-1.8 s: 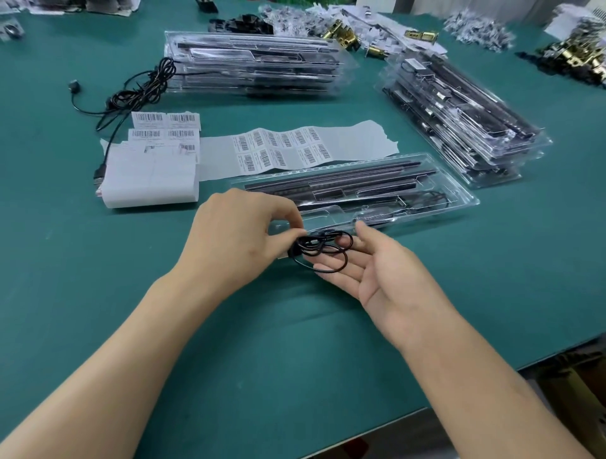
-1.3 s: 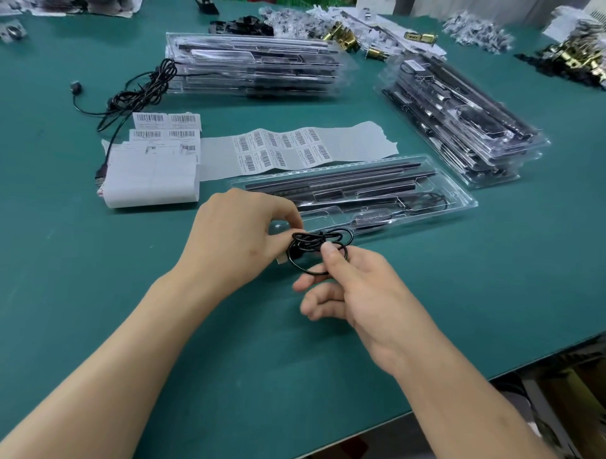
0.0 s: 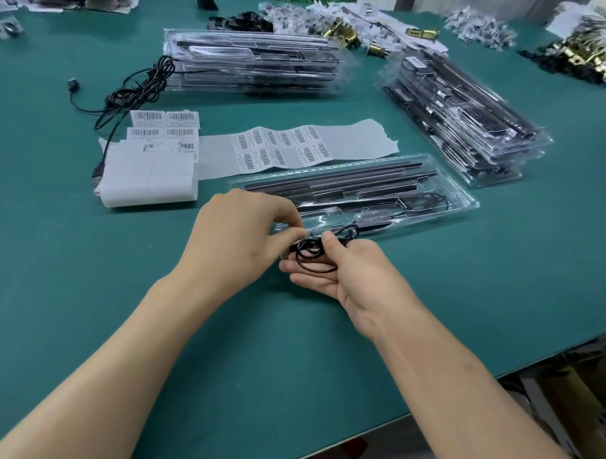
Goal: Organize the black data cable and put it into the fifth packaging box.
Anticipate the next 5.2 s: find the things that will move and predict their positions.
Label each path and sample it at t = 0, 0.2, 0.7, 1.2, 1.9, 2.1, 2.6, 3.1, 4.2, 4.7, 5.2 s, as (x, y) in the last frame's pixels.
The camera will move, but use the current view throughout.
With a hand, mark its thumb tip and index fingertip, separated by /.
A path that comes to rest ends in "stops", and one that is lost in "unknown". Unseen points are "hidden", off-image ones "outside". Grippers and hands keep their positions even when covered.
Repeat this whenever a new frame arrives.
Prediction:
coiled black USB cable: (319, 251) (320, 249) (321, 249) (321, 244) (320, 246) (321, 244) (326, 238) (325, 241) (325, 250) (328, 247) (331, 246)
clear plastic packaging box: (355, 201) (354, 197) (352, 194) (350, 192) (349, 192) (348, 190) (349, 190) (349, 194) (334, 195) stops
left hand: (302, 226)/(298, 229) (307, 225)/(300, 228) (307, 222)/(300, 224) (306, 219)/(299, 223) (304, 215)/(298, 219) (307, 216)/(301, 221) (309, 220)/(302, 224) (302, 223)/(299, 227) (283, 247)/(275, 247) (278, 244)/(274, 247) (279, 242)/(275, 245)
right hand: (324, 231)/(298, 254) (324, 233)/(301, 263) (327, 232)/(321, 267) (324, 230)/(323, 261) (329, 235)/(322, 275) (327, 230)/(322, 266) (326, 227)/(322, 249) (323, 232)/(316, 250) (302, 251)/(294, 260) (301, 247)/(299, 256) (287, 244)/(308, 247)

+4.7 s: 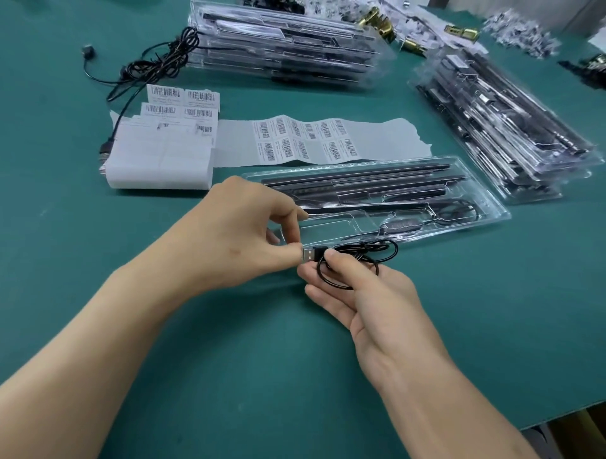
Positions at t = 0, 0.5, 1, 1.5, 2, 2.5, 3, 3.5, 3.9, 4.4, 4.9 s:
left hand: (300, 249)/(295, 252) (300, 247)/(296, 251) (305, 248)/(299, 252) (317, 252)/(314, 245) (325, 246)/(317, 246) (321, 232)/(313, 239) (328, 239)/(321, 243) (327, 243)/(320, 246) (325, 244)/(320, 245) (324, 243)/(320, 247) (329, 238)/(320, 243)
right hand: (323, 254)/(320, 264) (309, 250)/(329, 254) (309, 252)/(328, 250) (317, 255)/(328, 253) (316, 256)/(332, 252) (322, 255)/(340, 251) (329, 248)/(330, 258) (323, 259)/(322, 278) (359, 251)/(348, 290) (349, 249)/(342, 288) (367, 243)/(354, 270)

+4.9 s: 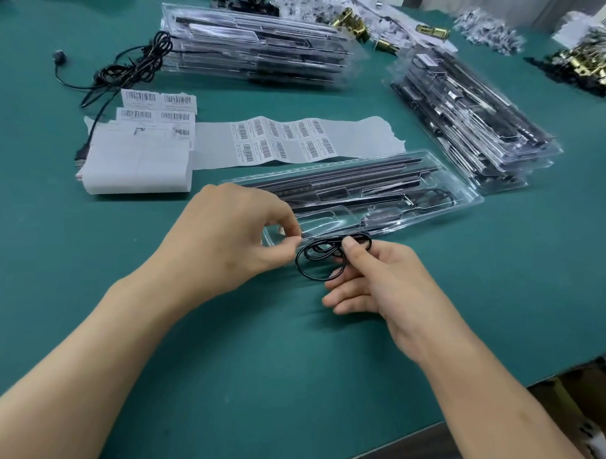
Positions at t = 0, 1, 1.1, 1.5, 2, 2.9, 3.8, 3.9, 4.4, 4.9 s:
coiled black USB cable: (329, 253) (324, 252) (323, 250) (325, 250) (321, 248) (318, 247) (307, 249) (309, 249) (310, 243) (316, 242)
clear plastic packaging box: (349, 197) (351, 195) (353, 194) (352, 196) (352, 197) (351, 194) (350, 198) (352, 199) (367, 207) (373, 205)
left hand: (305, 233)/(297, 238) (301, 236)/(296, 242) (299, 235)/(296, 241) (297, 245)/(295, 246) (299, 246)/(294, 250) (298, 245)/(295, 249) (297, 249)/(296, 256) (298, 251)/(296, 255) (310, 258)/(301, 254) (314, 247)/(305, 260)
right hand: (343, 237)/(333, 263) (335, 241)/(335, 257) (334, 240)/(337, 257) (341, 246)/(346, 260) (349, 242)/(344, 256) (343, 251)/(347, 237) (334, 246)/(339, 215) (334, 243)/(335, 223) (332, 233)/(350, 241) (333, 232)/(341, 242)

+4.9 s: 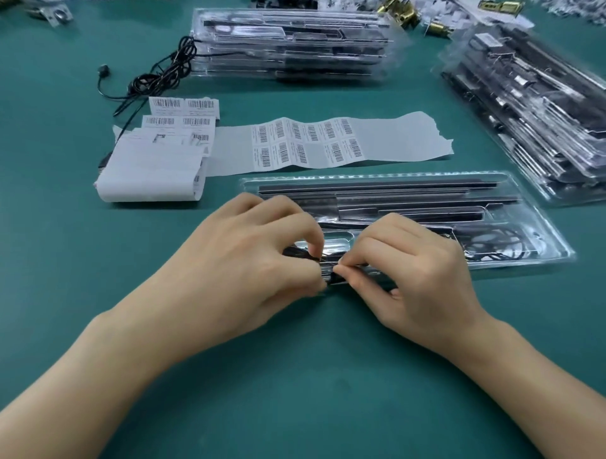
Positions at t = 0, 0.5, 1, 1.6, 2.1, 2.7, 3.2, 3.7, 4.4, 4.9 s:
coiled black USB cable: (324, 263) (327, 261) (339, 258) (338, 255) (338, 254) (349, 249) (344, 250) (311, 254) (299, 256) (309, 253)
left hand: (318, 271)/(309, 284) (329, 263)/(326, 260) (324, 259)/(319, 262) (316, 251)/(313, 263) (317, 253)/(315, 256) (345, 247)/(362, 222) (331, 250)/(348, 228) (290, 272)/(306, 250) (292, 265)/(299, 254) (287, 274)/(298, 262)
right hand: (346, 252)/(357, 263) (348, 250)/(359, 261) (348, 262)/(356, 253) (374, 254)/(377, 274) (384, 247)/(399, 271) (376, 251)/(395, 272) (378, 256)/(379, 228) (360, 252)/(364, 243) (335, 248)/(336, 246) (334, 262)/(347, 241)

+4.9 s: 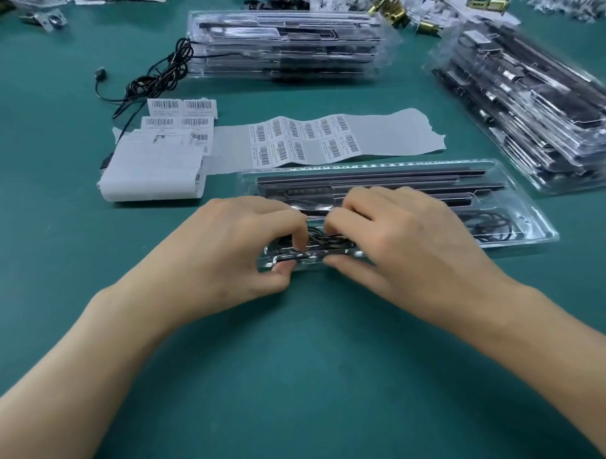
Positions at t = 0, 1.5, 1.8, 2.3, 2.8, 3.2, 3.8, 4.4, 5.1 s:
coiled black USB cable: (311, 244) (326, 240) (327, 245) (307, 251) (306, 245) (312, 244) (313, 239) (311, 250) (313, 240)
left hand: (290, 265)/(300, 253) (325, 249)/(323, 251) (324, 272)/(324, 266) (288, 283)/(295, 265) (292, 267)/(293, 265) (291, 254)/(289, 259) (289, 250)/(282, 260) (305, 254)/(305, 246) (306, 255)/(309, 225)
right hand: (335, 253)/(347, 232) (346, 289)/(336, 238) (371, 271)/(365, 250) (343, 261)/(343, 262) (328, 244)/(334, 252) (329, 243)/(333, 252) (343, 235)/(354, 269) (327, 241)/(350, 266) (327, 237)/(355, 265)

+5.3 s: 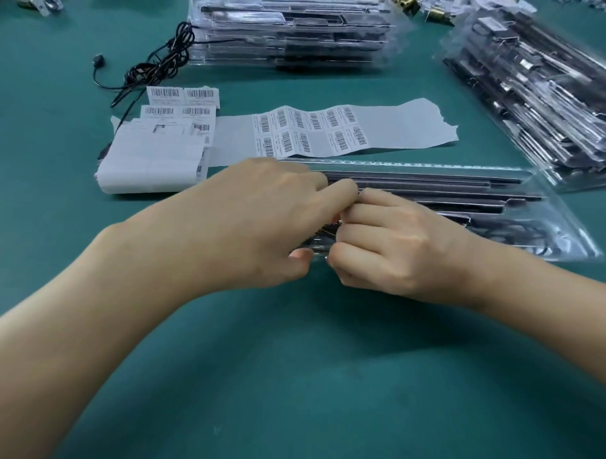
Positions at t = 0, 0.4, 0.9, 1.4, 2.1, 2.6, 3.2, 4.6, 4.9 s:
coiled black USB cable: (322, 238) (314, 248) (318, 245) (312, 242) (304, 237) (304, 237) (304, 237) (393, 278) (387, 280)
clear plastic packaging box: (417, 210) (413, 218) (414, 220) (413, 220) (414, 222) (417, 220) (426, 221) (387, 182) (397, 185)
left hand: (313, 251)/(320, 218) (306, 257)/(309, 235) (302, 257)/(303, 250) (288, 248)/(299, 247) (267, 293)/(267, 270) (266, 264)/(275, 248) (274, 248)/(284, 248) (329, 232)/(335, 204) (325, 226)/(336, 200)
right hand: (338, 231)/(363, 253) (328, 249)/(343, 250) (334, 241)/(343, 246) (336, 245)/(343, 249) (335, 246)/(342, 253) (323, 261)/(317, 248) (341, 238)/(350, 252) (471, 56)/(463, 69) (490, 71)/(484, 85)

